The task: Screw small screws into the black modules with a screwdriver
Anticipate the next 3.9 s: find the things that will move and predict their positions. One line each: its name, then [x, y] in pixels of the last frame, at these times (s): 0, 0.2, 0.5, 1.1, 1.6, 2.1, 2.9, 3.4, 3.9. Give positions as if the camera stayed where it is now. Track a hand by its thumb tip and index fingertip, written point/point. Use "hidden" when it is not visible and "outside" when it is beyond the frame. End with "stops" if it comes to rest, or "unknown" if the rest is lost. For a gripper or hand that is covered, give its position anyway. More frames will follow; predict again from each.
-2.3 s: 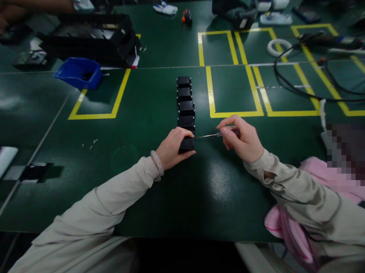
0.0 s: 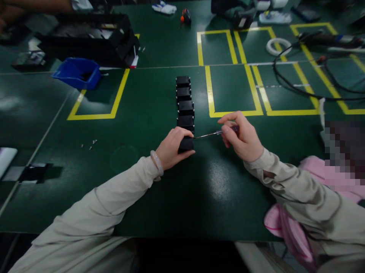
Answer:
right hand: [221, 127]/[220, 125] [220, 128]/[220, 131] [221, 127]/[220, 133] [221, 127]/[221, 125] [221, 128]/[220, 125] [220, 130]/[219, 127] [219, 130]/[221, 132] [220, 129]/[221, 127] [219, 130]/[220, 131]

